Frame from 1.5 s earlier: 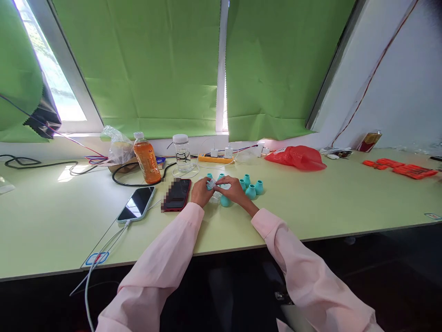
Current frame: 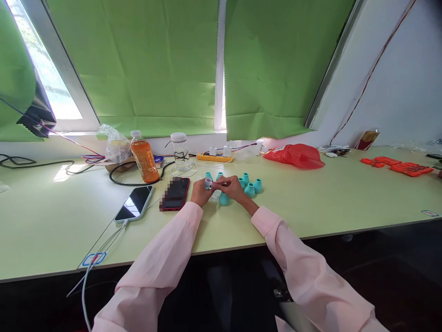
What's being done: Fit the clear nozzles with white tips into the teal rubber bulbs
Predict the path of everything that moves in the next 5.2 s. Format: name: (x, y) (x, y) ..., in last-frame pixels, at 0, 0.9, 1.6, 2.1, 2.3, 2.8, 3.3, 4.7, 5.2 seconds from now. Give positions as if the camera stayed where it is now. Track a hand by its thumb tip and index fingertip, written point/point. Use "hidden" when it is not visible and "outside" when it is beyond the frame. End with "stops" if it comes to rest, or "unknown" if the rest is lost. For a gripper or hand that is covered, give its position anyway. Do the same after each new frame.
teal rubber bulb: (207, 187) (207, 186) (208, 184) (207, 184) (209, 187) (209, 188) (211, 186) (218, 190) (215, 191)
clear plastic nozzle: (209, 183) (211, 182) (210, 181) (210, 181) (213, 185) (213, 185) (219, 183) (233, 173) hidden
left hand: (215, 186)/(214, 186) (214, 183)/(214, 184) (216, 182)/(213, 185) (215, 184)/(210, 184) (215, 190)/(212, 185) (216, 188)/(211, 188) (213, 187)/(214, 187) (222, 204)/(220, 188) (217, 197)/(219, 183)
right hand: (213, 186)/(211, 186) (215, 183)/(216, 184) (217, 181)/(217, 182) (222, 178)/(220, 180) (220, 182)/(218, 184) (218, 179)/(216, 178) (213, 184)/(216, 186) (226, 174)/(229, 171) (224, 185)/(223, 180)

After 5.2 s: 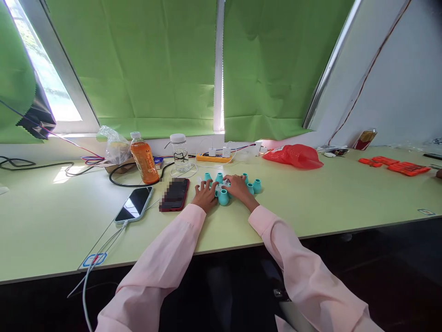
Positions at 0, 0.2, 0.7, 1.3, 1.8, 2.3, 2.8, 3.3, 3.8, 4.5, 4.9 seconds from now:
teal rubber bulb: (216, 193) (216, 193) (216, 193) hidden hidden (209, 186) (214, 184) (218, 184) (253, 164) (253, 178) (254, 178)
left hand: (216, 198)/(219, 184) (217, 196)/(217, 184) (213, 191)/(212, 182) (214, 193)/(214, 182) (216, 190)/(216, 186) (213, 180)/(211, 178) (216, 185)/(215, 179) (214, 181)/(214, 176) (206, 193)/(210, 192) (208, 194)/(210, 195) (205, 190)/(209, 188)
right hand: (223, 186)/(223, 181) (225, 186)/(222, 181) (247, 167)/(242, 167) (216, 192)/(219, 192) (222, 187)/(225, 191) (220, 187)/(224, 190) (216, 190)/(218, 180) (217, 186)/(218, 181) (252, 166)/(256, 164) (255, 178)/(257, 177) (235, 174)/(235, 170)

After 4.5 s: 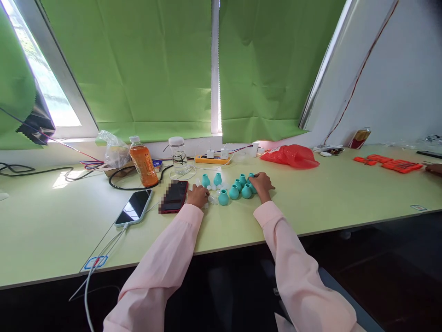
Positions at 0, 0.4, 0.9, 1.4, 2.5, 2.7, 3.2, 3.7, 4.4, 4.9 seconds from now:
left hand: (207, 196)/(209, 196) (204, 191)/(208, 190) (202, 184)/(201, 184) (211, 203)/(214, 203) (211, 192)/(210, 191) (207, 187)/(205, 187) (206, 188)/(204, 187) (208, 189)/(207, 188) (212, 190)/(211, 188) (212, 191)/(214, 187)
right hand: (252, 179)/(255, 178) (232, 175)/(232, 171) (212, 202)/(210, 198) (217, 194)/(211, 190) (213, 196)/(209, 191) (207, 204)/(205, 195) (209, 194)/(207, 189) (211, 191)/(209, 184) stops

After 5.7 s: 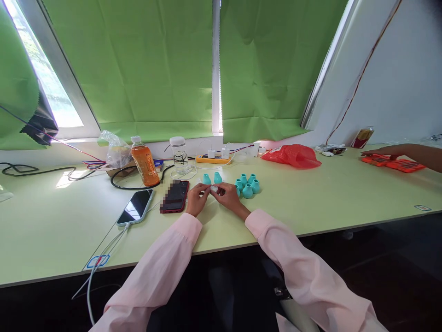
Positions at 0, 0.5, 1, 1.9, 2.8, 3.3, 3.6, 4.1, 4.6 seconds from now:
clear plastic nozzle: (214, 188) (214, 189) (212, 189) (210, 192) (204, 190) stops
left hand: (211, 189)/(215, 186) (208, 194)/(216, 189) (208, 185)/(212, 186) (210, 185)/(214, 188) (206, 183)/(206, 182) (205, 184)/(200, 185) (207, 186)/(205, 185) (209, 186)/(208, 188) (214, 192)/(212, 190)
right hand: (211, 190)/(211, 188) (211, 191)/(212, 190) (211, 191)/(210, 188) (224, 188)/(224, 185) (220, 195)/(216, 181) (219, 196)/(214, 179) (218, 197)/(215, 181) stops

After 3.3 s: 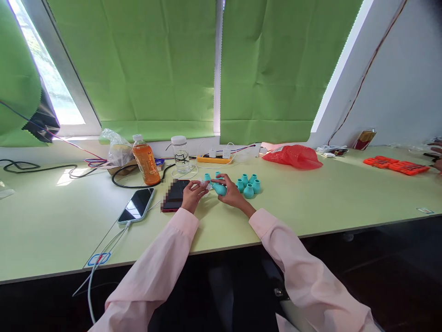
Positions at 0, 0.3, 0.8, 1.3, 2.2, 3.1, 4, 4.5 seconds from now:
teal rubber bulb: (220, 188) (219, 189) (219, 192) (219, 191) (219, 191) (215, 200) stops
clear plastic nozzle: (206, 185) (207, 185) (208, 188) (207, 188) (208, 188) (206, 196) hidden hidden
left hand: (206, 184)/(201, 184) (208, 185)/(206, 184) (210, 186)/(209, 187) (215, 191)/(213, 190) (205, 180)/(207, 188) (205, 187)/(205, 199) (204, 188)/(202, 197) (205, 189)/(203, 195)
right hand: (220, 196)/(216, 179) (219, 197)/(216, 181) (219, 199)/(216, 183) (219, 199)/(216, 183) (214, 195)/(212, 186) (212, 204)/(209, 197) (208, 206)/(210, 198) (206, 206)/(210, 199)

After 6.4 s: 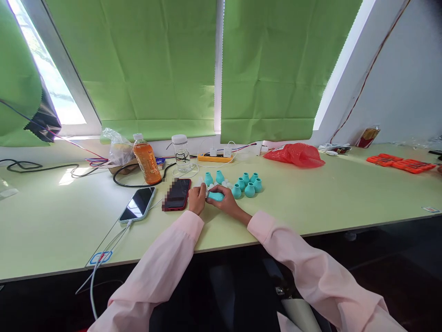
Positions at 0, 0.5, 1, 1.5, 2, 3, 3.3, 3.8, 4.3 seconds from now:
teal rubber bulb: (216, 196) (218, 200) (220, 194) (197, 187) (192, 188) (194, 189) (195, 190) (198, 192) (202, 196)
clear plastic nozzle: (207, 194) (207, 195) (211, 186) (194, 172) (189, 174) (191, 177) (194, 178) (199, 180) (207, 186)
left hand: (204, 183)/(203, 198) (203, 184)/(199, 200) (214, 186)/(211, 190) (196, 174)/(198, 177) (189, 176)/(190, 179) (191, 176)/(193, 180) (193, 177)/(194, 181) (199, 180)/(199, 182) (210, 190)/(209, 187)
right hand: (207, 203)/(210, 193) (208, 200)/(209, 201) (215, 189)/(214, 185) (212, 188)/(212, 184) (210, 198)/(206, 185) (213, 193)/(206, 191) (217, 190)/(209, 187) (213, 191)/(208, 190) (214, 176)/(213, 174)

